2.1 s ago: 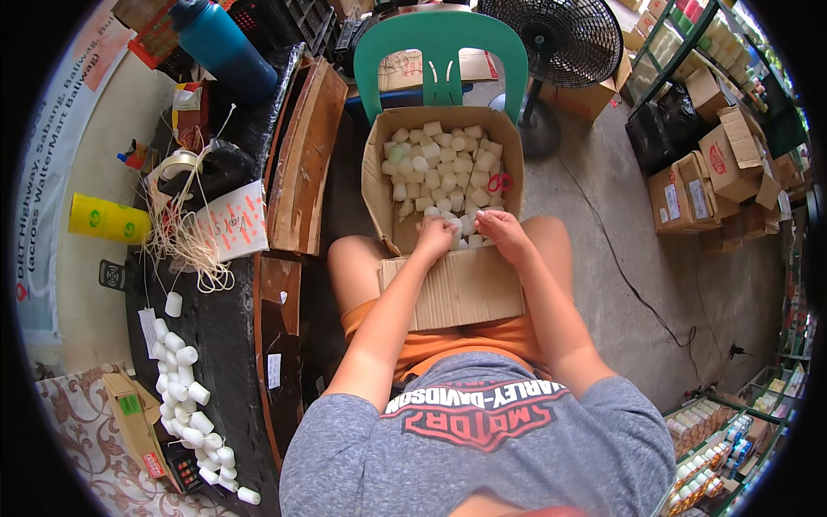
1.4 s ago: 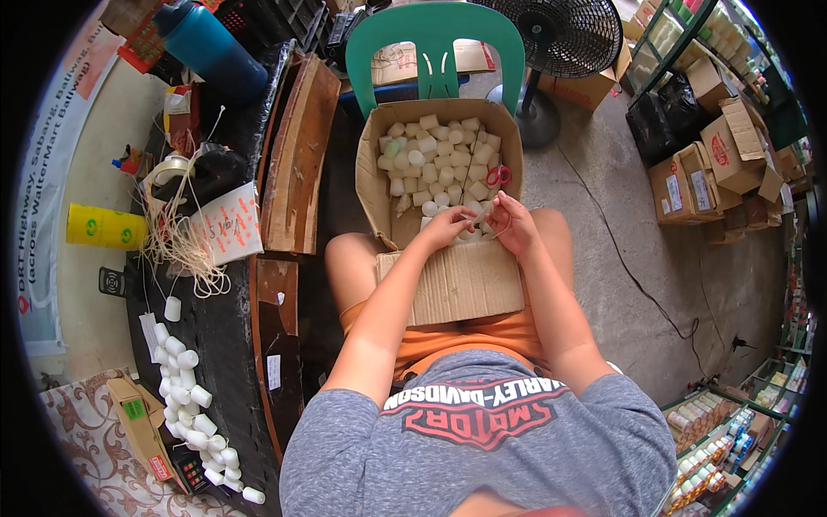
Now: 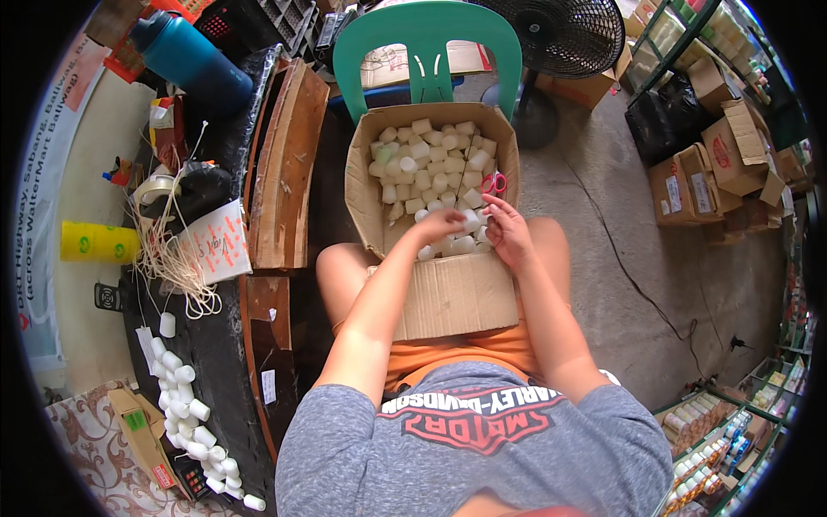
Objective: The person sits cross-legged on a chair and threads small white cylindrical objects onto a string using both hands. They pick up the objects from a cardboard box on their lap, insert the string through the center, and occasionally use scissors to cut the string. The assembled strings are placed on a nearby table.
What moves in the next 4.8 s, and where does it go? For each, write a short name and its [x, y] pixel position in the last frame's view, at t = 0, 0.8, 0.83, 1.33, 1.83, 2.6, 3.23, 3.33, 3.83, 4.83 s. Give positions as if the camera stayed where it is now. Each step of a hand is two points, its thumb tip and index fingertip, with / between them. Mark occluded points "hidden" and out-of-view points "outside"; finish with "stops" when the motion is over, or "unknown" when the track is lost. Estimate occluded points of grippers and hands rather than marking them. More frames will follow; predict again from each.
thin white string: [482, 215] [457, 218] [457, 218] [452, 224] [454, 226] [459, 222] [462, 224] [459, 217] [468, 206] [457, 219]
small white cylindrical candle: hidden [404, 203] [403, 201] [433, 213] [433, 211] [441, 212] [449, 213] [445, 210] [462, 225] hidden
left hand: [461, 229]/[461, 220] [412, 209]/[402, 196] [412, 204]/[401, 195] [421, 210]/[431, 210] [423, 210]/[431, 209] [440, 216]/[436, 208] [451, 220]/[440, 200] [456, 221]/[441, 197] [468, 227]/[463, 213] [448, 220]/[454, 217]
right hand: [496, 207]/[488, 194] [466, 221]/[464, 216] [465, 221]/[462, 216] [464, 230]/[466, 226] [463, 235]/[464, 230] [465, 226]/[468, 223] [465, 225]/[469, 217] [467, 220]/[469, 212] [480, 193]/[474, 188] [464, 223]/[464, 217]

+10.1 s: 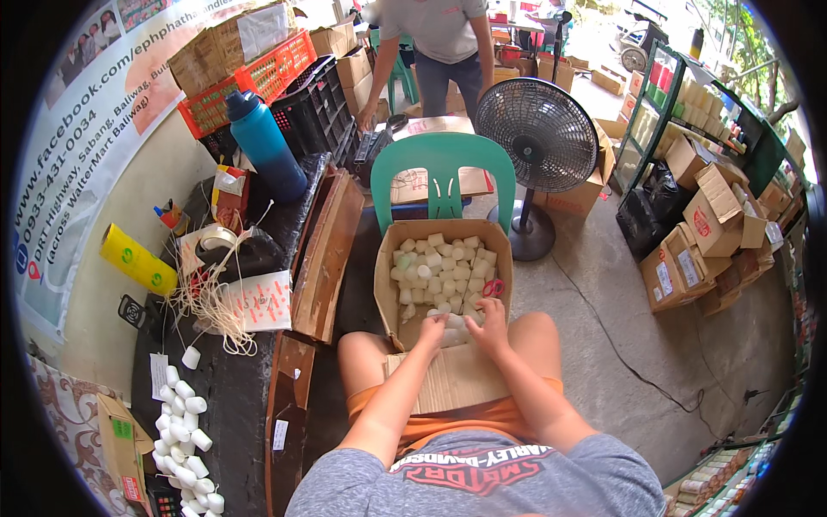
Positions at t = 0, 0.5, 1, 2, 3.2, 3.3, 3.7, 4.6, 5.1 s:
thin white string: [455, 317] [463, 319] [466, 322] [472, 324] [464, 318] [459, 319] [480, 303] [457, 315] [453, 305]
small white cylindrical candle: hidden hidden hidden hidden hidden hidden hidden [439, 289] [437, 309]
left hand: [449, 313]/[453, 317] [461, 319]/[463, 323] [461, 319]/[463, 319] [471, 327]/[472, 327] [465, 323]/[466, 323] [461, 325]/[463, 325] [457, 315]/[461, 310] [433, 283]/[433, 285] [428, 305]/[436, 303]
right hand: [469, 317]/[477, 306] [468, 323]/[470, 323] [471, 321]/[473, 321] [477, 315]/[480, 316] [471, 318]/[465, 307] [467, 323]/[456, 307] [477, 305]/[470, 309] [459, 316]/[456, 317] [465, 314]/[461, 313]

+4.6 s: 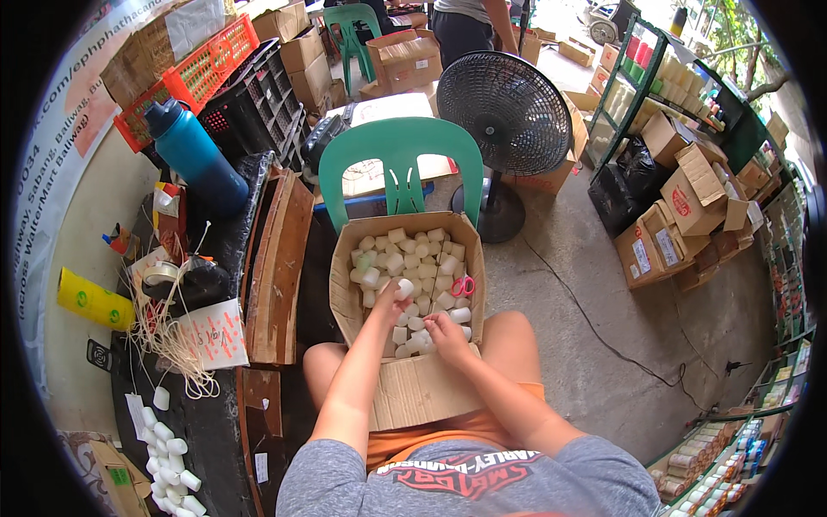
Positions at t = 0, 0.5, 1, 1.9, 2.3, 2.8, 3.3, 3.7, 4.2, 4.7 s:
small white cylindrical candle: [403, 288] [402, 312] [407, 311] [413, 314] [415, 313] [416, 314] [407, 314] [417, 314] stops
left hand: [396, 283]/[397, 285] [393, 309]/[401, 306] [398, 311]/[407, 308] [413, 317]/[404, 306] [415, 317]/[405, 306] [420, 318]/[407, 305] [412, 315]/[399, 306] [426, 320]/[410, 305] [423, 319]/[408, 306] [423, 317]/[415, 307]

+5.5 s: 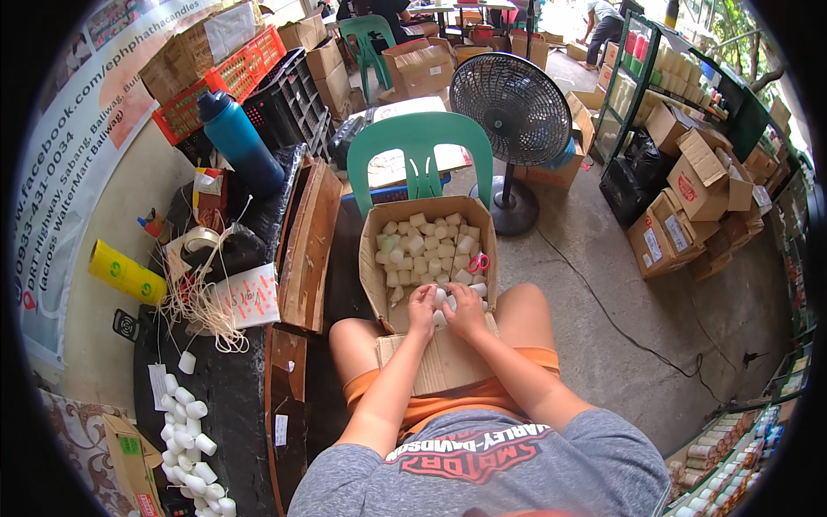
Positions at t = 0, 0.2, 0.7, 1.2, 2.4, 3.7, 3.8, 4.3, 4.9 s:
left hand: [433, 288]/[434, 286] [437, 289]/[437, 286] [433, 287]/[440, 284] [454, 297]/[454, 296] [443, 294]/[447, 292] [445, 294]/[449, 295] [444, 293]/[447, 295] [448, 295]/[450, 299] [451, 296]/[452, 296]
right hand: [448, 302]/[450, 289] [446, 300]/[449, 297] [448, 298]/[450, 296] [460, 290]/[458, 290] [453, 293]/[455, 294] stops

